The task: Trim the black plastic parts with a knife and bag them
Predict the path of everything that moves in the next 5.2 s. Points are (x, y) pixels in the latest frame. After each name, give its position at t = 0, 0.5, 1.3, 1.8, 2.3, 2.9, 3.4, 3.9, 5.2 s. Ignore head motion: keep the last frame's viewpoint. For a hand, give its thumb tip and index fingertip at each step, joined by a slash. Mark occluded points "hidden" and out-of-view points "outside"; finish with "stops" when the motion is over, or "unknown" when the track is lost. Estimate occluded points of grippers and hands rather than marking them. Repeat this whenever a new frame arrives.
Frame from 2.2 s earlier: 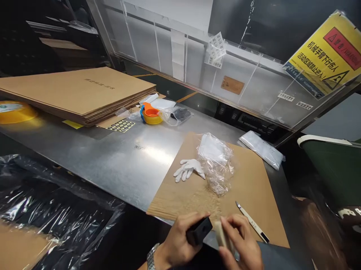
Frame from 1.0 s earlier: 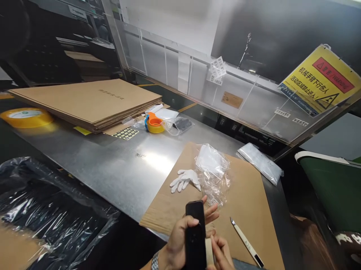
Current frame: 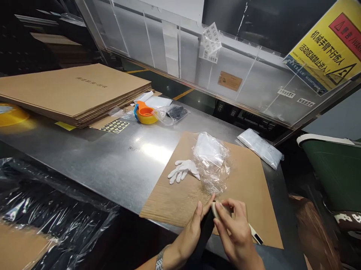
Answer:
black plastic shell: (204, 232) (200, 219) (197, 221) (204, 239) (193, 214) (186, 208) (184, 205) (182, 205) (174, 206)
beige wedge-shaped polishing pad: (215, 211) (197, 234) (223, 206) stops
cream-handled utility knife: (252, 230) (252, 230) (252, 230) (252, 230) (249, 220) (203, 249) (197, 253) (197, 253) (197, 246)
left hand: (202, 201)/(216, 198) (204, 194)/(213, 203) (206, 208)/(204, 195) (207, 215)/(219, 227) (189, 196)/(203, 204) (178, 192)/(196, 199) (174, 191)/(192, 194) (174, 191)/(182, 181) (160, 198)/(168, 182)
right hand: (222, 222)/(214, 205) (203, 247)/(197, 226) (223, 212)/(223, 200) (224, 216)/(219, 213) (246, 219)/(246, 219) (197, 245)/(198, 266) (192, 242)/(192, 269) (191, 245)/outside (198, 251)/(193, 234)

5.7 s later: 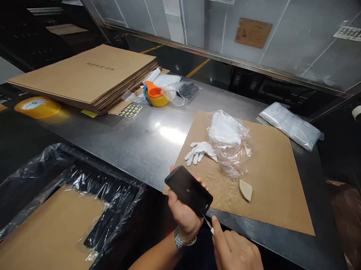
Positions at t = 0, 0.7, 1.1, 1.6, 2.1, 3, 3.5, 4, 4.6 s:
black plastic shell: (189, 191) (192, 191) (198, 191) (201, 194) (201, 195) (207, 197) (208, 194) (208, 192) (218, 205)
cream-handled utility knife: (215, 235) (216, 232) (230, 220) (230, 231) (229, 231) (232, 228) (231, 228) (234, 244) (264, 207)
left hand: (172, 185)/(175, 166) (175, 186)/(175, 168) (185, 178)/(205, 180) (188, 178)/(207, 182) (187, 182)/(196, 167) (199, 176)/(213, 183) unknown
right hand: (220, 233)/(213, 219) (227, 234)/(217, 217) (232, 224)/(226, 210) (230, 234)/(225, 215) (231, 233)/(226, 215) (235, 230)/(229, 222) (232, 230)/(231, 231) (227, 226)/(221, 251) (254, 204)/(252, 195)

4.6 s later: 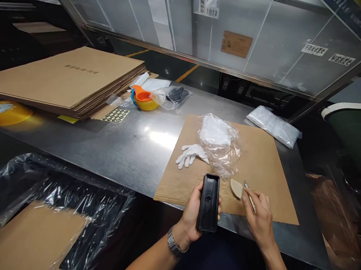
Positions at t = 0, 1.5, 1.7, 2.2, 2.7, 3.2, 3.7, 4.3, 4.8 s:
black plastic shell: (209, 203) (217, 221) (212, 217) (210, 213) (214, 192) (211, 186) (206, 191) stops
small clear plastic bag: hidden hidden hidden hidden hidden (220, 162) (224, 168) (216, 171) (206, 171)
left hand: (205, 183)/(219, 197) (212, 198)/(224, 207) (208, 194)/(222, 204) (208, 189)/(223, 210) (214, 181)/(213, 173) (205, 180)/(207, 172) (220, 164)/(218, 148) (208, 163)/(209, 161) (200, 174)/(198, 171)
right hand: (243, 200)/(241, 191) (226, 199)/(220, 191) (217, 221)/(224, 188) (224, 233)/(224, 196) (231, 167)/(229, 160) (216, 151)/(217, 147) (225, 158)/(223, 164) (223, 168)/(222, 174) unknown

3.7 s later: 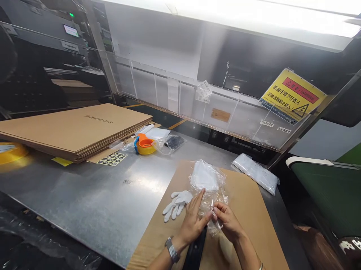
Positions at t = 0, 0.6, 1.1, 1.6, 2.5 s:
black plastic shell: (196, 249) (196, 249) (196, 249) (186, 254) outside
small clear plastic bag: (212, 218) (204, 221) (194, 222) (173, 232) (188, 235)
left hand: (208, 213)/(206, 196) (198, 212)/(198, 210) (188, 227)/(186, 223) (158, 234)/(168, 228) (179, 251)/(184, 246)
right hand: (213, 206)/(211, 213) (210, 217)/(210, 225) unknown

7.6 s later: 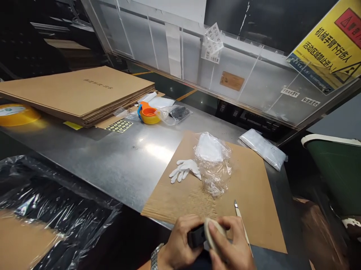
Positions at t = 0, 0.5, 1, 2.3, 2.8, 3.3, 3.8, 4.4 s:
black plastic shell: (199, 237) (198, 229) (195, 219) (203, 223) (197, 219) (194, 225) (201, 248) (204, 250)
beige wedge-shaped polishing pad: (211, 235) (211, 227) (219, 235) (196, 246) (199, 252) (221, 203) (224, 202) (224, 202)
left hand: (207, 239)/(209, 239) (202, 251)/(214, 208) (189, 193)/(204, 195) (201, 200)/(215, 202) (198, 197)/(206, 212) (202, 218)/(200, 211) (212, 245)/(214, 229) (213, 252)/(217, 228)
right hand: (210, 248)/(205, 226) (214, 241)/(213, 213) (223, 244)/(219, 223) (197, 257)/(187, 233) (198, 262)/(191, 252) (221, 207)/(222, 196) (219, 226)/(214, 215) (221, 233)/(219, 224)

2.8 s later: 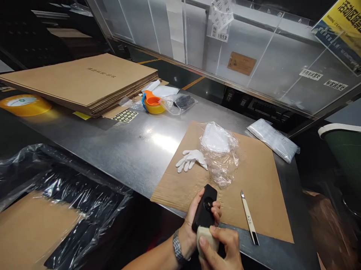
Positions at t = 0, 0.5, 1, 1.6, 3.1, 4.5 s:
black plastic shell: (205, 209) (202, 215) (209, 238) (212, 240) (193, 198) (182, 195)
beige wedge-shaped polishing pad: (206, 241) (228, 194) (231, 194) stops
cream-handled utility knife: (249, 218) (249, 218) (249, 218) (249, 218) (205, 248) (203, 240)
left hand: (205, 188)/(213, 203) (210, 209)/(207, 201) (221, 236)/(222, 220) (222, 242)/(225, 219) (182, 183)/(202, 190) (168, 188)/(189, 185)
right hand: (205, 249)/(199, 240) (228, 198)/(229, 187) (227, 218)/(222, 207) (229, 225)/(227, 216) (201, 242)/(200, 261) (199, 232)/(194, 248)

